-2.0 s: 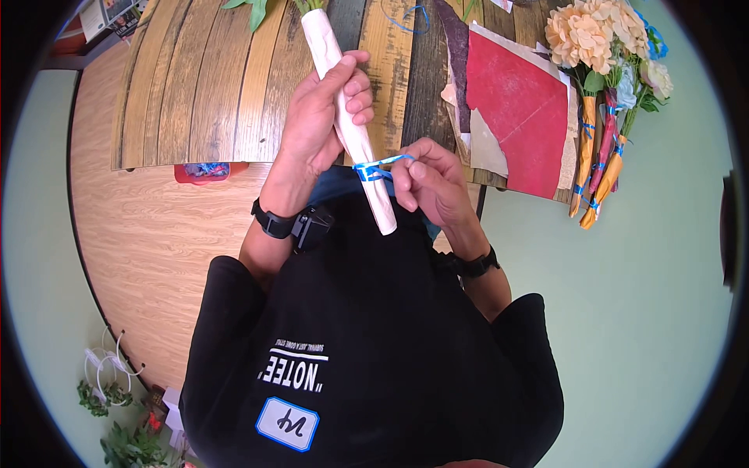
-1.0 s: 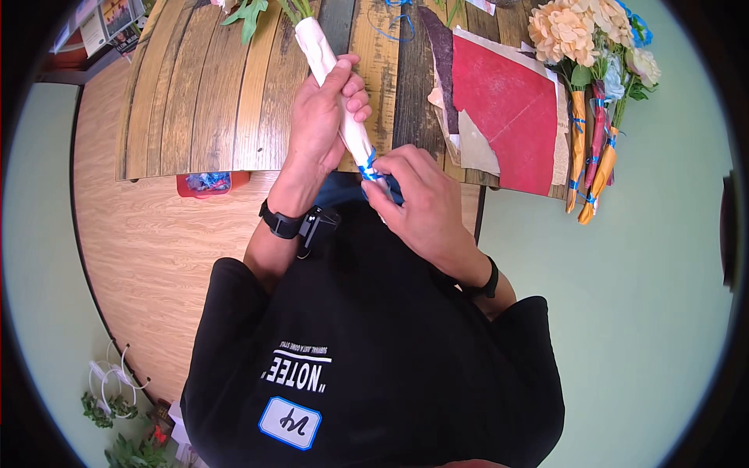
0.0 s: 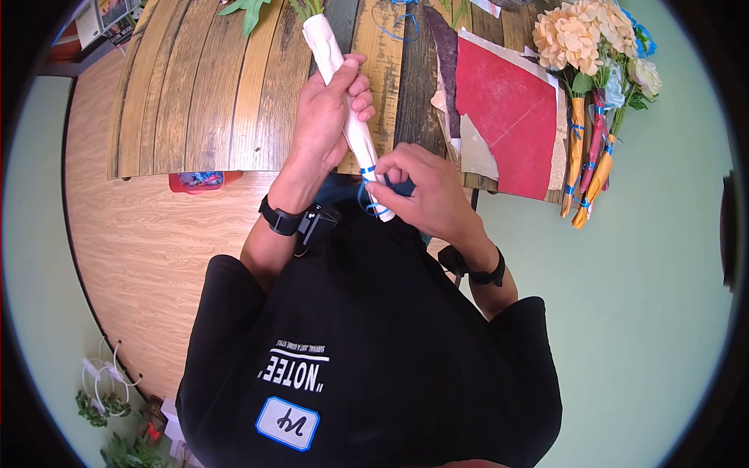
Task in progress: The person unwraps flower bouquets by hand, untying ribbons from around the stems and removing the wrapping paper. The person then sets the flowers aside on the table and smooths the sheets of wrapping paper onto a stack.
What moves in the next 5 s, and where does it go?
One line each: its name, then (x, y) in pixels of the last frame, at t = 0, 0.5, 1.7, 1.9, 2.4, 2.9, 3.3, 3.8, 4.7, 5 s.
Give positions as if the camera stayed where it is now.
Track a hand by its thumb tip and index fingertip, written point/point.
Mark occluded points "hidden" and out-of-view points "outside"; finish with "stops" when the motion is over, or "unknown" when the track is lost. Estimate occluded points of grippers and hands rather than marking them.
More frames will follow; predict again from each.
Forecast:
bunch of pink, blue and green flowers: (307, 7) (306, 6) outside outside outside outside outside outside outside outside
pale pink wrapping paper: (353, 124) (353, 121) (332, 115) (325, 115) (317, 115) (320, 115) (323, 115) (351, 129) (325, 160) (330, 157)
blue ribbon: (370, 185) (367, 172) (501, 145) (539, 92) outside (397, 4) outside outside stops
left hand: (350, 60)/(363, 61) (352, 60)/(365, 59) (329, 54)/(343, 55) (324, 60)/(340, 59) (318, 69)/(332, 70) unknown
right hand: (378, 188)/(383, 170) (370, 183)/(373, 155) (576, 184)/(563, 175) (626, 95)/(608, 97) outside outside outside (324, 59)/(361, 56) (313, 55)/(310, 71) (298, 93)/(318, 94)

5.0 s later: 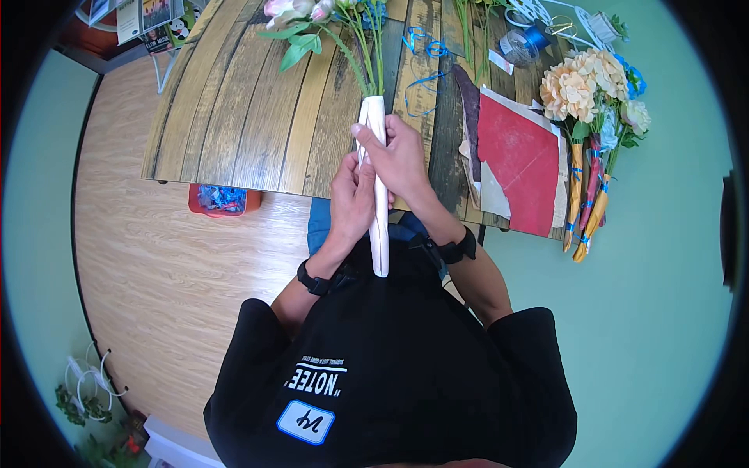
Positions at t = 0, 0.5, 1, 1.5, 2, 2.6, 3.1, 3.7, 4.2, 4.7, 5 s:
bunch of pink, blue and green flowers: (353, 26) (360, 16) outside (376, 3) (365, 9) (366, 17) (365, 24) (367, 15) (355, 14) (360, 20) (362, 27)
pale pink wrapping paper: (378, 190) (379, 181) (353, 144) (369, 164) (391, 167) (387, 173) (388, 170) (384, 161) (393, 163) (343, 175) (355, 186)
left hand: (368, 158)/(376, 163) (371, 166)/(351, 143) (357, 163)/(345, 128) (371, 165)/(367, 144) (378, 160)/(384, 149) (375, 144)/(408, 144) (406, 169)/(397, 149) (396, 165)/(377, 131) (383, 150)/(381, 134) (331, 173)/(360, 169) (318, 190)/(345, 183)
right hand: (356, 131)/(370, 134) (374, 114)/(367, 124) (356, 89)/(353, 97) (364, 99)/(364, 94) (397, 132)/(384, 135) (393, 150)/(394, 137) (383, 123)/(400, 131) (375, 96)/(381, 115) (404, 112)/(384, 119) (368, 137)/(371, 122) (378, 119)/(390, 130)

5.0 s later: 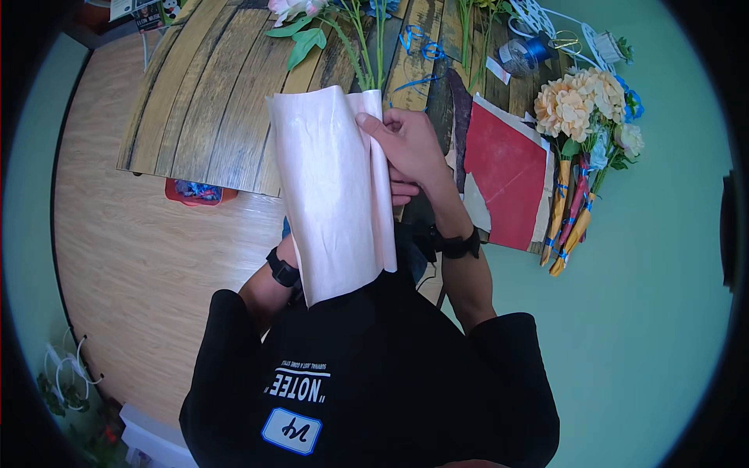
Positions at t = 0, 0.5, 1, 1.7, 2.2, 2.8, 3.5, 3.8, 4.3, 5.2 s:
bunch of pink, blue and green flowers: (358, 23) (355, 20) (342, 11) (347, 19) (355, 26) (363, 12) outside outside outside outside
pale pink wrapping paper: (334, 193) (313, 178) (353, 178) (304, 205) (320, 199) (323, 194) (272, 213) (236, 210) (205, 199) (206, 192)
left hand: (295, 195)/(323, 188) (249, 165)/(252, 139) (353, 141)/(352, 127) (326, 152)/(341, 134) (315, 170)/(331, 151) (289, 137)/(310, 117) (189, 114)/(215, 86) (154, 109)/(178, 81) (130, 101)/(152, 78) (127, 128)/(148, 106)
right hand: (363, 123)/(375, 134) (348, 101)/(352, 122) (373, 84)/(371, 83) (312, 187)/(298, 173) (367, 152)/(388, 140) (371, 145)/(370, 146) (359, 30)/(343, 47) outside outside outside

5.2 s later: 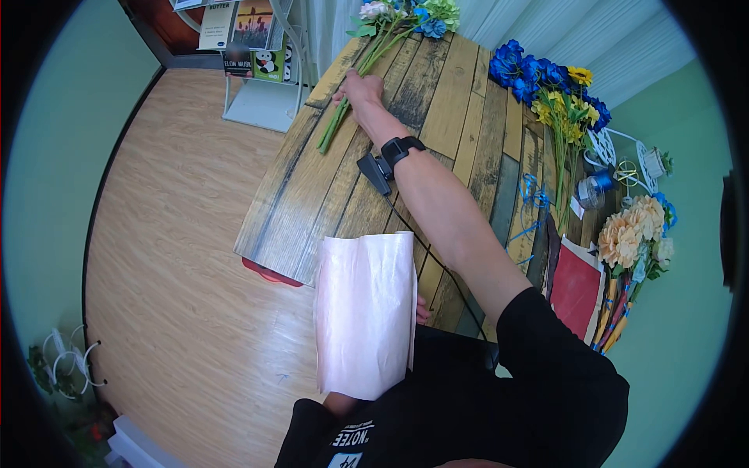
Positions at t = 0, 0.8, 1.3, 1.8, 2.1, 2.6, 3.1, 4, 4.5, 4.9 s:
bunch of pink, blue and green flowers: (384, 42) (390, 24) stops
pale pink wrapping paper: (366, 316) (369, 316) (399, 290) (473, 315) (518, 326) (575, 313) (573, 303) stops
left hand: (270, 223)/(290, 202) (267, 235)/(288, 212) (337, 249)/(357, 232) (483, 278)/(488, 271) (509, 299)/(507, 290) (572, 309)/(565, 300) (569, 313)/(579, 298) (563, 342)/(572, 330) (534, 342)/(543, 334) (534, 341)/(541, 333)
right hand: (349, 69)/(345, 82) (343, 71)/(344, 80) (467, 159)/(456, 168) (541, 319)/(527, 321) (578, 339)/(567, 349) (609, 308)/(601, 312) (593, 296)/(592, 299) (611, 332)/(616, 330) (620, 321)/(618, 323) (625, 323)/(622, 323)

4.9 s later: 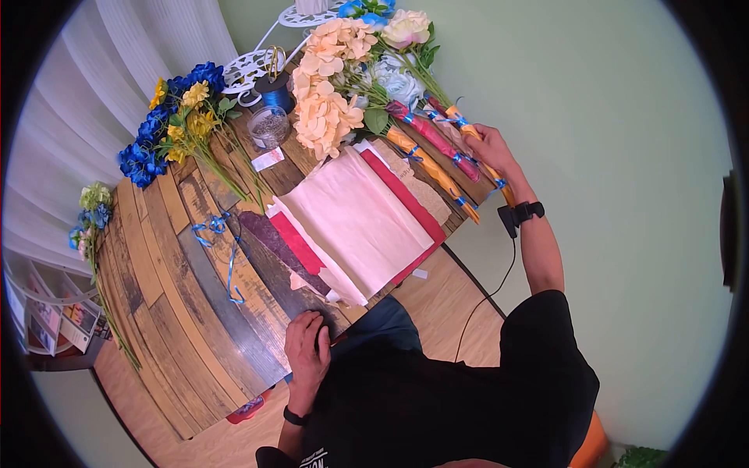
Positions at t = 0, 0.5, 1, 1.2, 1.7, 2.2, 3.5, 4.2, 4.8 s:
bouquet wrapped in orange paper: (474, 138) (496, 128) (482, 137) (388, 222) (247, 369) (238, 366) (230, 373) (247, 374) (251, 374)
blue ribbon: (460, 121) (486, 106) (482, 107) (384, 191) (238, 357) (226, 355) (221, 361) (232, 368) (240, 366)
left hand: (326, 329)/(321, 319) (327, 328)/(322, 319) (319, 328)/(317, 321) (293, 332)/(296, 317) (232, 373)/(235, 336) (227, 362)/(230, 348) (226, 364)/(228, 355) (254, 364)/(240, 351) (265, 369)/(246, 349)
right hand: (463, 136)/(464, 139) (485, 121)/(481, 127) (482, 125)/(467, 129) (383, 216)/(369, 221) (248, 370)/(255, 377) (241, 371)/(234, 362) (222, 355)/(227, 353) (229, 350)/(229, 342) (246, 371)/(241, 363)

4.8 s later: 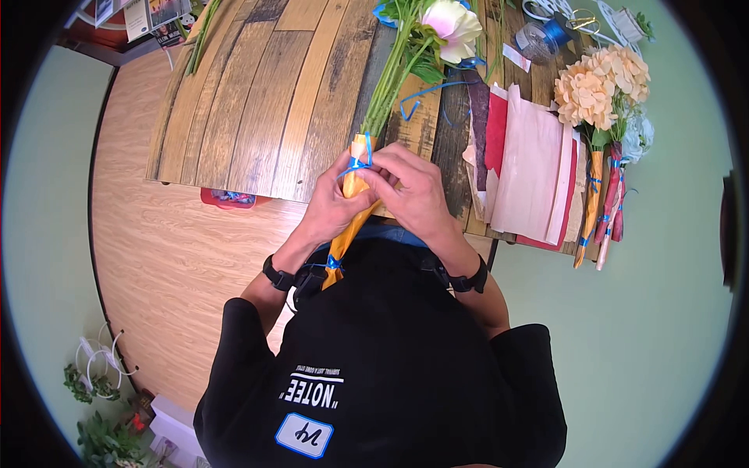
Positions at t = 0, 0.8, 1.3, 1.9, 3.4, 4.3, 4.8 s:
bouquet wrapped in orange paper: (355, 183) (340, 183) (337, 188) (334, 188) (333, 186) (347, 196) (354, 195)
blue ribbon: (359, 164) (340, 165) (335, 171) (330, 172) (332, 169) (345, 183) (356, 177)
left hand: (381, 192)/(375, 155) (366, 189)/(337, 136) (359, 188)/(331, 138) (358, 186)/(328, 137) (357, 187)/(328, 137) (375, 199)/(334, 134) (377, 198)/(337, 134)
right hand: (365, 176)/(370, 163) (348, 181)/(351, 163) (347, 187)/(352, 180) (346, 184)/(347, 167) (363, 178)/(362, 175) (359, 188)/(361, 177) (441, 163)/(443, 155)

